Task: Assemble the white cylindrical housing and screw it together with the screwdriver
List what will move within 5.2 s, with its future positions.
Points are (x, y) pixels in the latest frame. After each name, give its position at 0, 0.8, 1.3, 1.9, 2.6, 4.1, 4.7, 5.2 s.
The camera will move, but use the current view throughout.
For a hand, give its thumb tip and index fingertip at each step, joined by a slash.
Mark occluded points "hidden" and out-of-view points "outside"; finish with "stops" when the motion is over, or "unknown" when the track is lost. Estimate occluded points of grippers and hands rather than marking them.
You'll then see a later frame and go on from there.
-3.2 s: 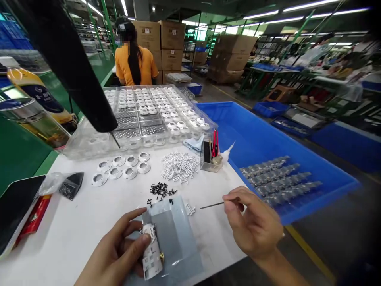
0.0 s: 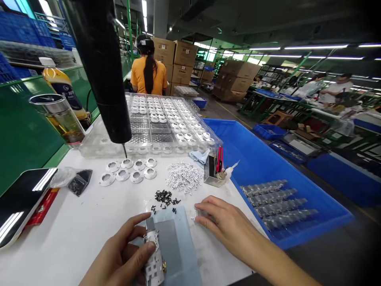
white cylindrical housing: (154, 257) (151, 250) (150, 251) (150, 251) (159, 241) (139, 246) (147, 265) (146, 267)
white ring cap: (150, 173) (150, 173) (150, 173) (150, 173) (150, 173) (189, 224) (179, 228) (169, 261)
small white pin: (195, 214) (160, 271) (158, 271) hidden hidden hidden hidden hidden
left hand: (156, 233)/(150, 214) (152, 238)/(147, 212) (153, 241)/(148, 213) (153, 240)/(149, 212) (152, 253)/(143, 215) (146, 254)/(154, 231) (156, 283)/(159, 247) outside/(163, 253)
right hand: (199, 214)/(194, 210) (172, 269)/(163, 276) (166, 265)/(156, 267) (161, 260)/(157, 265) (169, 241)/(171, 218) (192, 229)/(180, 215) (179, 239)/(173, 216) (183, 262)/(162, 253)

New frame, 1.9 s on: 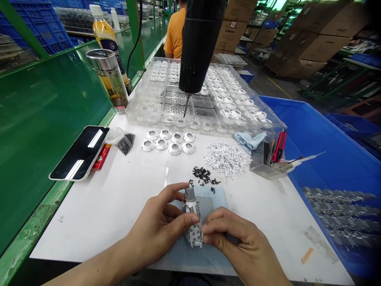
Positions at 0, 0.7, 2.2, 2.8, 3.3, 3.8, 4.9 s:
white cylindrical housing: (193, 221) (204, 216) (187, 214) (191, 232) (190, 234) (190, 235) (210, 259)
white ring cap: (188, 148) (188, 148) (233, 209) (224, 210) (215, 238) hidden (224, 270)
left hand: (199, 213)/(190, 185) (199, 224)/(189, 187) (200, 226)/(200, 205) (206, 254)/(202, 220) (209, 259)/(205, 227) (210, 259)/(208, 237) (198, 257)/(222, 257)
right hand: (204, 233)/(201, 235) (214, 219)/(214, 198) (236, 215)/(225, 197) (224, 221)/(219, 197) (229, 244)/(211, 228) unknown

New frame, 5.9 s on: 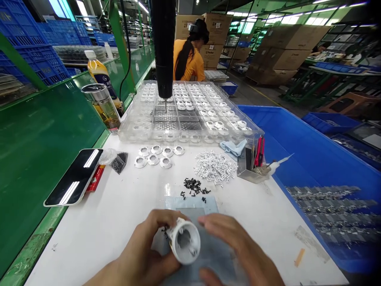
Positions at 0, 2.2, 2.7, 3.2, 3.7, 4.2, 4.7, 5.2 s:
white cylindrical housing: (180, 240) (173, 225) (174, 223) (173, 224) (171, 222) (170, 228) (168, 232) (170, 232)
white ring cap: (186, 243) (177, 224) (178, 222) (177, 223) (175, 219) (174, 226) (172, 230) (174, 231)
black electric screwdriver: (164, 44) hidden (210, 163) (215, 164) (243, 161) (265, 158) (262, 164) (243, 166)
left hand: (185, 253)/(177, 228) (189, 250)/(186, 211) (190, 251)/(187, 211) (189, 248)/(187, 209) (188, 245)/(183, 198) (180, 234)/(178, 221) (188, 242)/(180, 222) (184, 238)/(180, 224)

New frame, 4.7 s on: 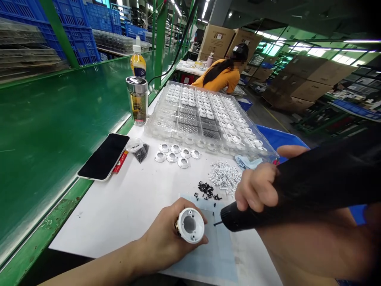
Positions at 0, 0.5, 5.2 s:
white cylindrical housing: (188, 226) (188, 226) (192, 243)
white ring cap: (191, 225) (192, 225) (200, 250)
black electric screwdriver: (307, 184) (298, 182) (297, 208)
left hand: (207, 238)/(200, 219) (202, 234)/(199, 221) (199, 241)/(205, 235)
right hand: outside/(283, 150) (378, 189)/(268, 150) outside/(277, 170)

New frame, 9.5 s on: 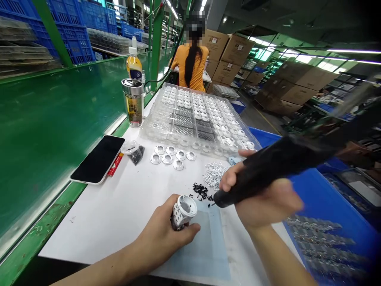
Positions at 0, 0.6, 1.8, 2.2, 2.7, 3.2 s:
white cylindrical housing: (182, 214) (195, 196) (180, 184) (186, 184) (182, 190) (182, 192)
white ring cap: (188, 207) (200, 192) (181, 174) (187, 180) (180, 184) (183, 187)
black electric screwdriver: (271, 167) (287, 166) (305, 150) (332, 89) (306, 129) (291, 135)
left hand: (197, 225)/(188, 217) (206, 207)/(199, 199) (199, 191)/(190, 184) (200, 186)/(192, 178) (202, 194)/(191, 185) (201, 195)/(194, 187)
right hand: (280, 175)/(240, 154) (319, 179)/(254, 148) (361, 140)/(267, 124) outside/(286, 68) (368, 110)/(269, 103) (337, 121)/(251, 114)

